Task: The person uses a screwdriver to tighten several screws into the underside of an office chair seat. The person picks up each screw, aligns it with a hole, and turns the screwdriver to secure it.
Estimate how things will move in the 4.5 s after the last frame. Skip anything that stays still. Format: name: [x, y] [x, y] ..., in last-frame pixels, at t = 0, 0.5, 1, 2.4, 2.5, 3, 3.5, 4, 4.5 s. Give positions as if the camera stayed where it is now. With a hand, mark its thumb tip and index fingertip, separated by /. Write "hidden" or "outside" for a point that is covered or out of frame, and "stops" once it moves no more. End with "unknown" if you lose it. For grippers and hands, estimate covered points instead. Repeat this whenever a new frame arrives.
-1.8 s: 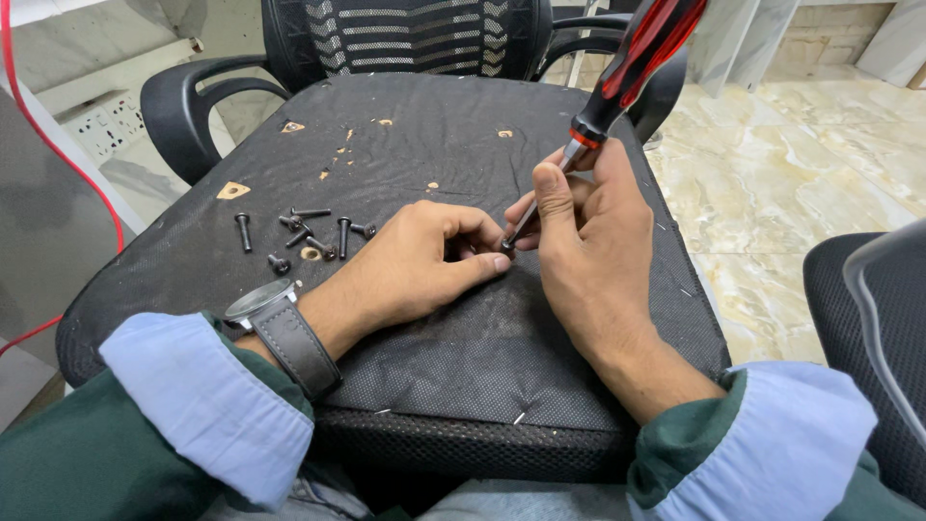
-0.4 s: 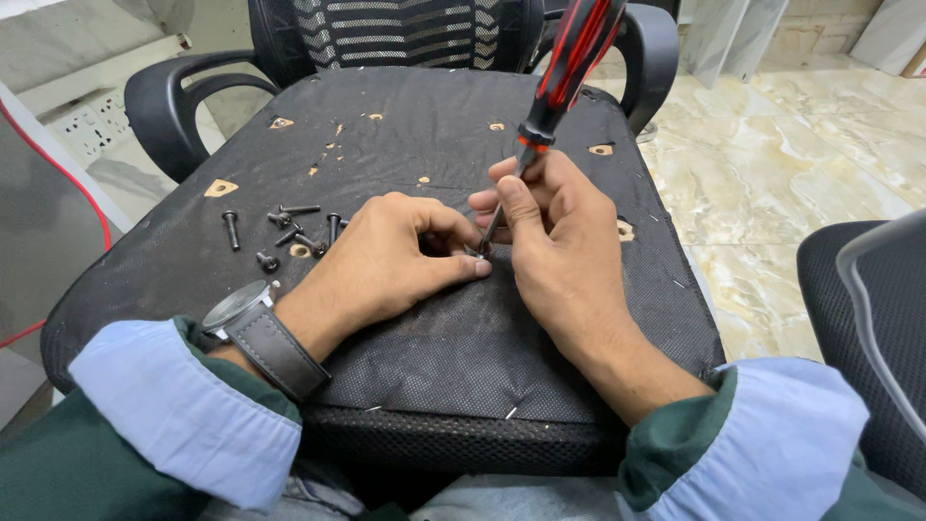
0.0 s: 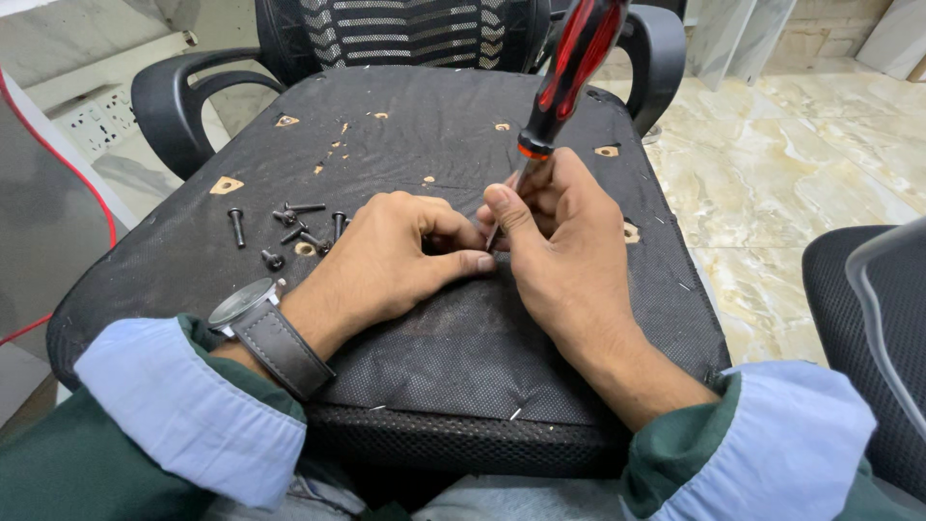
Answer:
red and black screwdriver: [546, 123] [507, 128] [525, 129] [529, 126] [518, 124] [516, 127] [518, 121] [504, 120] [513, 123]
right hand: [496, 187]/[507, 194] [481, 201]/[499, 206] [487, 195]/[499, 199] [493, 191]/[501, 198] [493, 189]/[486, 184] [489, 186]/[481, 207] [501, 187]/[484, 203] [484, 203]/[479, 212] [484, 199]/[482, 210]

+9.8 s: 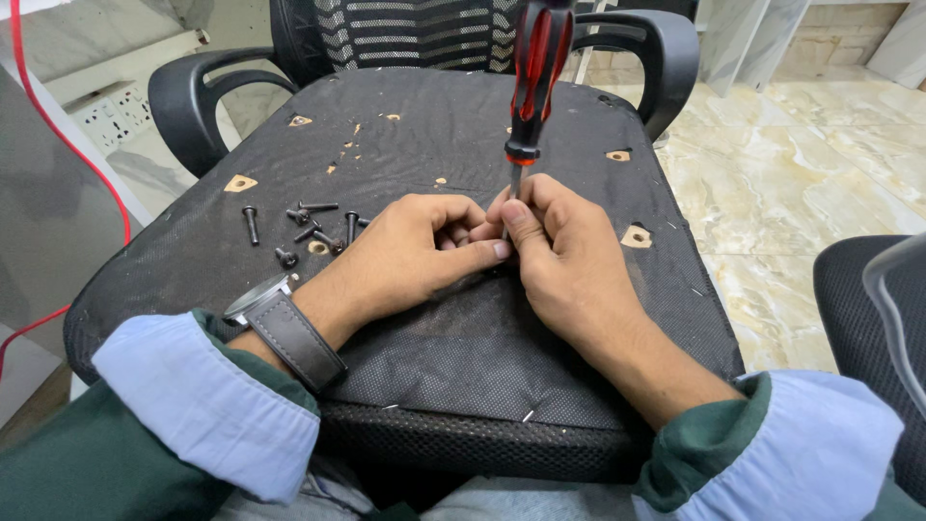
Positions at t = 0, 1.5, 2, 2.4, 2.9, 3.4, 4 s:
red and black screwdriver: [525, 127] [537, 128] [542, 127] [522, 131] [362, 27] [397, 92] [454, 91]
short dark screw: [328, 240] [328, 240] [326, 233] [324, 228] [322, 222] [222, 148] [222, 258]
left hand: [502, 250]/[485, 252] [499, 253]/[490, 247] [356, 253]/[369, 235] [343, 228]/[352, 207] [307, 231]/[308, 222] [220, 160]/[223, 157] [214, 272]/[209, 259]
right hand: [509, 204]/[492, 219] [505, 198]/[499, 214] [502, 203]/[500, 211] [494, 198]/[491, 209] [330, 80]/[330, 96] [353, 150]/[349, 157] [410, 136]/[410, 151]

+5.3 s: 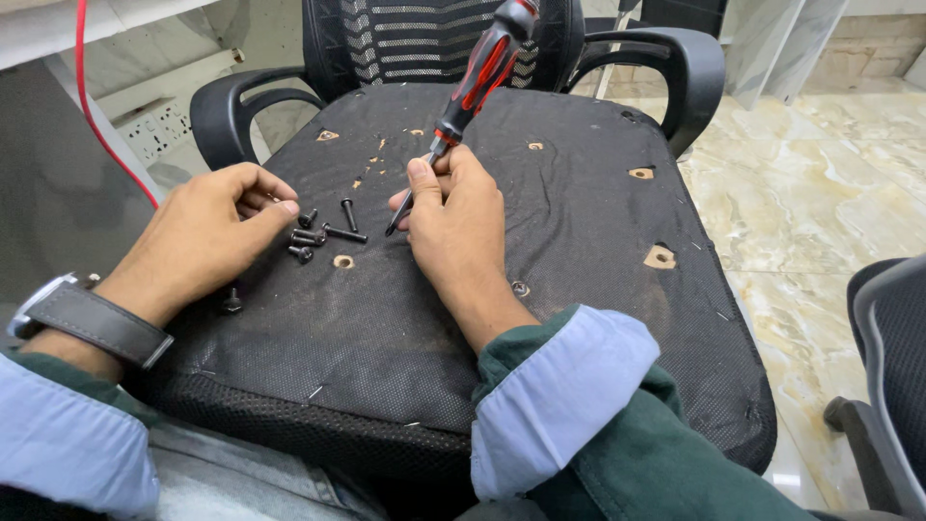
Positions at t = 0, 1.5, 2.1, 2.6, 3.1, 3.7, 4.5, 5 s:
red and black screwdriver: [456, 116] [480, 118] [459, 112] [455, 116] [456, 124] [404, 116] [368, 116] [355, 115]
long dark screw: [349, 214] [387, 179] [194, 249] [302, 220] [352, 187] [337, 228] [349, 245] [346, 247]
long dark screw: [344, 233] [344, 233] [344, 233] [362, 221] hidden hidden hidden hidden
short dark screw: [299, 253] [299, 253] [299, 253] [332, 240] hidden hidden hidden hidden
short dark screw: [304, 242] [304, 242] [304, 242] [333, 227] [379, 200] hidden hidden hidden
left hand: [288, 212]/[281, 201] [376, 193]/[374, 181] [229, 276]/[226, 272] [323, 240]/[322, 233] [365, 201]/[366, 197] [344, 252]/[343, 254] [352, 261]/[351, 252] [351, 261]/[347, 248]
right hand: [416, 158]/[417, 180] [432, 154]/[434, 176] [414, 153]/[416, 172] [411, 158]/[415, 177] [411, 161]/[415, 179] [369, 163]/[373, 169] [348, 168]/[358, 171] [337, 176]/[351, 178]

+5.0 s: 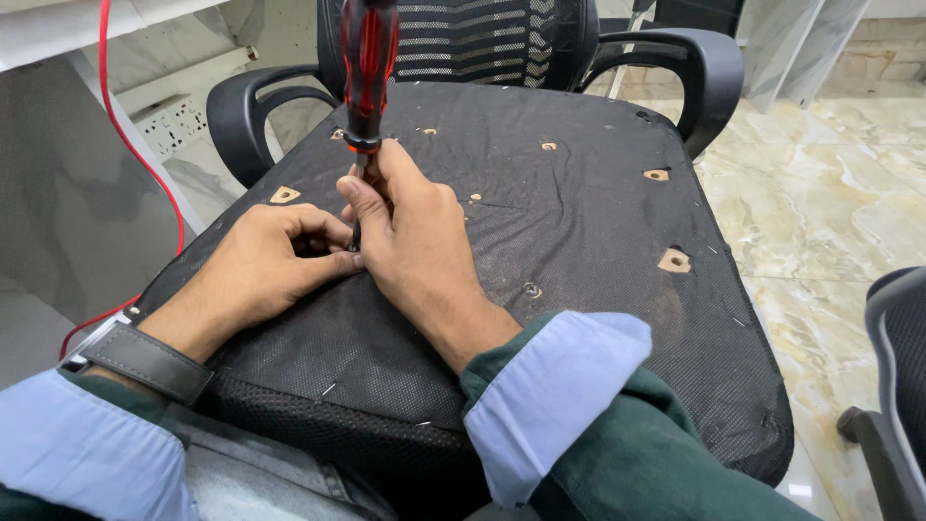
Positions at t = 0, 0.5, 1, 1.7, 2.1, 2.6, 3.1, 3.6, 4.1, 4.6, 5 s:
red and black screwdriver: [365, 116] [314, 112] [361, 121] [350, 129] [350, 128] [345, 131] [336, 131] [347, 131] stops
left hand: [357, 262]/[353, 249] [352, 263]/[326, 254] [353, 256]/[329, 257] stops
right hand: [345, 177]/[359, 179] [327, 180]/[325, 187] [345, 193]/[343, 191] [346, 197]/[354, 208] [341, 191]/[344, 202] [346, 197]/[347, 205] [343, 200]/[340, 207] [345, 200]/[345, 208] [339, 200]/[351, 208] [344, 200]/[358, 209] [345, 190]/[342, 197]

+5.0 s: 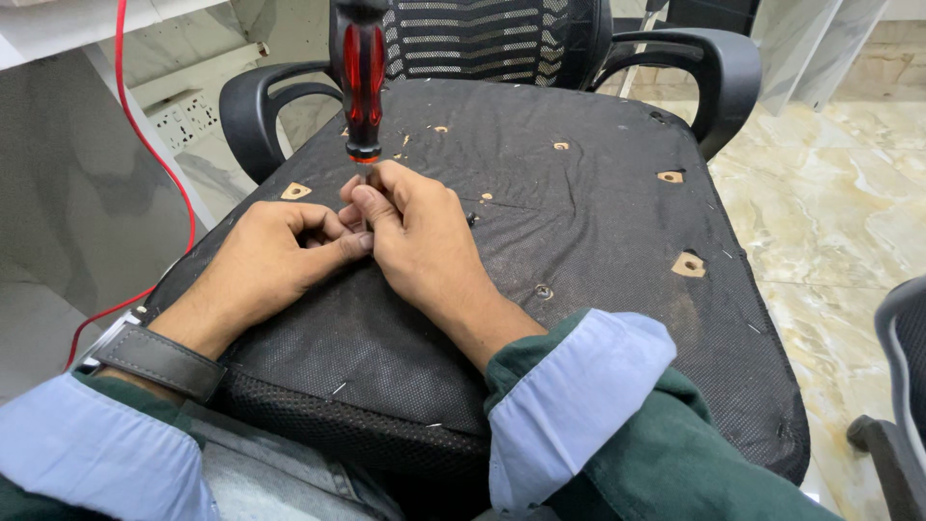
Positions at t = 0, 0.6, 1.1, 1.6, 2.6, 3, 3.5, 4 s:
red and black screwdriver: [363, 127] [375, 128] [359, 133] [360, 132] [366, 127] [370, 128] [390, 129] [398, 130]
right hand: [356, 186]/[353, 193] [364, 186]/[365, 199] [354, 196]/[374, 205] [348, 196]/[358, 203] [355, 193]/[363, 198] [359, 190]/[361, 196] [367, 176]/[362, 183] [372, 181]/[374, 191]

